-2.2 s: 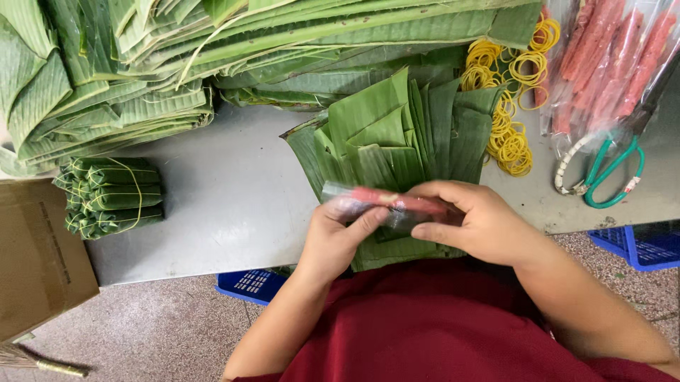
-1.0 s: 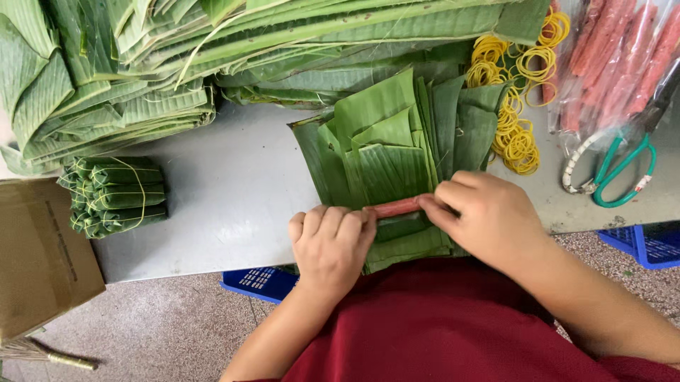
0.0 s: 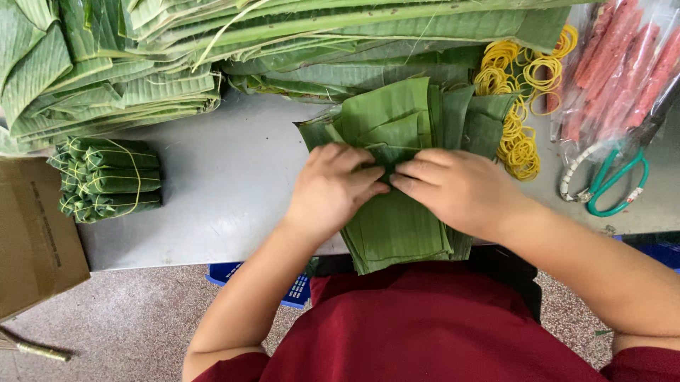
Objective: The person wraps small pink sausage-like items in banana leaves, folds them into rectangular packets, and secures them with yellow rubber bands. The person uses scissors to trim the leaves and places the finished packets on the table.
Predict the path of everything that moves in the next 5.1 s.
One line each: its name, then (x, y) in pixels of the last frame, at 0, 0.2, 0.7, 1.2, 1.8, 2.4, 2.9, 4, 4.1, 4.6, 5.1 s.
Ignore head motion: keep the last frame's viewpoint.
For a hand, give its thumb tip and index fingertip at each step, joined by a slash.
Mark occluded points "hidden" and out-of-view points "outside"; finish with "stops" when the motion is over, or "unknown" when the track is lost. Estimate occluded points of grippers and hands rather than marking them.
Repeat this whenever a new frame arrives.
banana leaf packet: (389, 159) (389, 168) (395, 194) (400, 190) (398, 169) (384, 125) (384, 123) (396, 210) (394, 217) (417, 232) (432, 223)
left hand: (378, 192)/(375, 173) (388, 267)/(392, 239) (384, 197)/(384, 184) (400, 224)/(398, 202) (394, 196)/(393, 176) (376, 144)/(375, 114) (393, 148)/(362, 80) (406, 253)/(387, 171) (406, 248)/(392, 172) (387, 249)/(451, 221) (409, 245)/(438, 203)
right hand: (421, 196)/(396, 178) (421, 189)/(399, 164) (411, 207)/(408, 191) (414, 216)/(408, 195) (410, 186)/(409, 164) (411, 149)/(399, 126) (418, 147)/(409, 100) (408, 272)/(400, 188) (402, 273)/(391, 206) (395, 263)/(395, 238) (446, 215)/(419, 205)

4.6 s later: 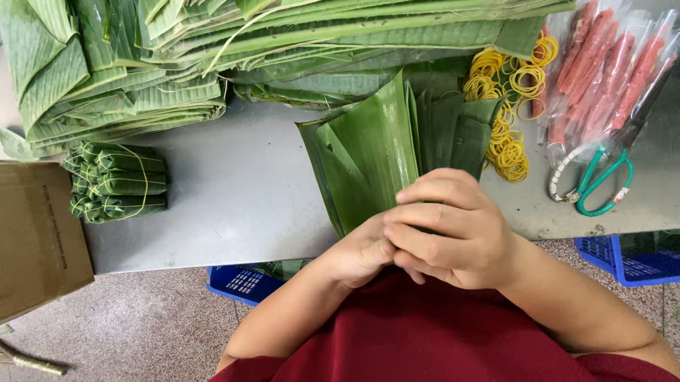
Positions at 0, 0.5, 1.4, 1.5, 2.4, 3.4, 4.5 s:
banana leaf packet: (409, 231) (423, 224) (403, 225) (398, 224) (388, 200) (375, 232) (252, 164)
left hand: (381, 248)/(443, 223) (403, 246)/(429, 204) (410, 270)/(385, 176) (408, 276)/(390, 175) (384, 236)/(398, 167) (391, 293)/(370, 186) (313, 187)/(314, 137)
right hand: (389, 261)/(388, 236) (437, 217)/(412, 207) (514, 121)/(519, 120) (505, 141)/(510, 140) (398, 252)/(411, 245) (399, 223)/(375, 204) (395, 207)/(445, 110)

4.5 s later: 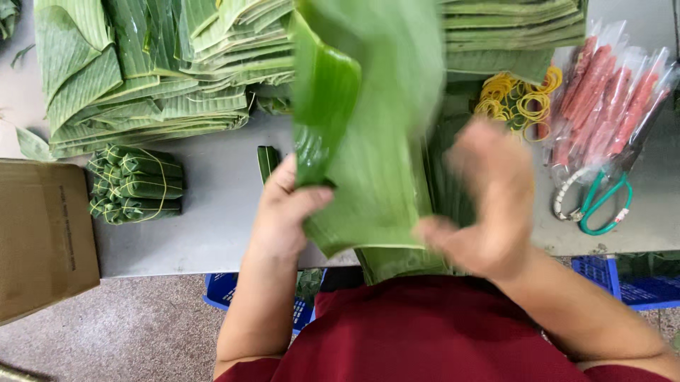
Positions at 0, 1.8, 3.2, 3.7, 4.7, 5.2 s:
banana leaf packet: (367, 138) (72, 258) (388, 235) (393, 200) (388, 191) (390, 192)
pink sausage in plastic wrap: hidden hidden hidden (583, 99) (392, 212) hidden
left hand: (329, 195)/(331, 147) outside/(16, 224) (391, 246)/(408, 218) (399, 273)/(403, 219) (384, 235)/(378, 220) (384, 222)/(381, 203)
right hand: (418, 215)/(466, 127) (376, 304)/(355, 257) (536, 120)/(551, 131) (578, 137)/(581, 130) (415, 223)/(422, 209) (412, 223)/(407, 203)

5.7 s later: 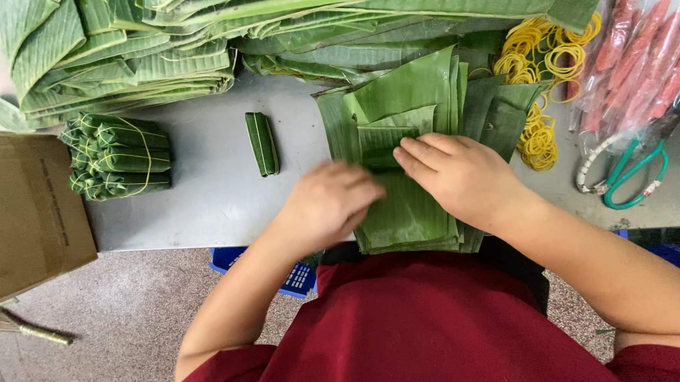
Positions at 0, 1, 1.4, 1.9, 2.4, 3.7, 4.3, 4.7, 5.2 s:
banana leaf packet: (385, 159) (391, 156) (395, 159) (394, 130) (381, 120) (202, 201) (389, 216) (388, 218) (408, 224)
left hand: (365, 202)/(377, 187) (380, 166)/(369, 132) (388, 174)/(385, 156) (384, 147)/(378, 128) (379, 138)/(358, 83) (232, 178)/(176, 141) (380, 262)/(378, 156) (395, 247)/(394, 169) (372, 244)/(435, 204)
right hand: (422, 176)/(401, 153) (413, 183)/(416, 154) (408, 176)/(405, 153) (411, 145)/(402, 124) (410, 134)/(404, 88) (333, 304)/(312, 261) (391, 259)/(390, 175) (394, 261)/(377, 201) (378, 254)/(373, 227)

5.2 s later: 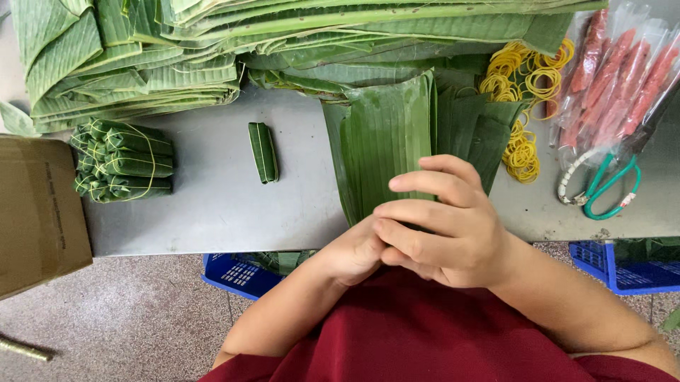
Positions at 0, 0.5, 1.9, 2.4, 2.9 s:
banana leaf packet: (409, 228) (418, 227) (370, 209) (382, 189) (380, 192)
yellow rubber band: hidden hidden (402, 186) (384, 197) (381, 221)
left hand: (375, 246)/(432, 211) (405, 261)/(420, 192) (361, 259)/(384, 160) (402, 241)/(368, 147) (352, 213)/(377, 146)
right hand: (382, 254)/(377, 228) (426, 202)/(408, 195) (417, 188)/(418, 183) (414, 251)/(415, 247) (404, 259)/(407, 235)

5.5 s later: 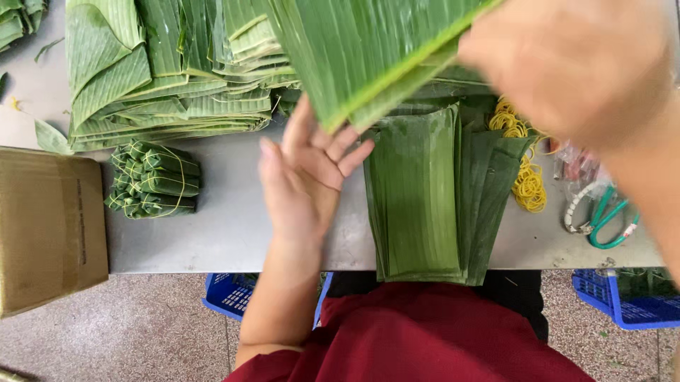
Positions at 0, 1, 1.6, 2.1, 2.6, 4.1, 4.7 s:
large banana leaf: (367, 48) (409, 88) (395, 98) (423, 59) (398, 48) stops
torn banana leaf piece: hidden hidden hidden (190, 148) (349, 198) (436, 186) (436, 186)
left hand: (264, 141)/(315, 88) (321, 170)/(326, 158) (312, 161)/(322, 132) (206, 175)/(207, 169) (329, 229)/(313, 201) (426, 225)/(432, 217) (390, 221)/(385, 226)
right hand: (512, 33)/(508, 31) (424, 155)/(415, 144) (436, 145)/(424, 155) (425, 95)/(427, 121) (436, 108)/(359, 109) (441, 240)/(448, 220) (448, 216)/(453, 228)

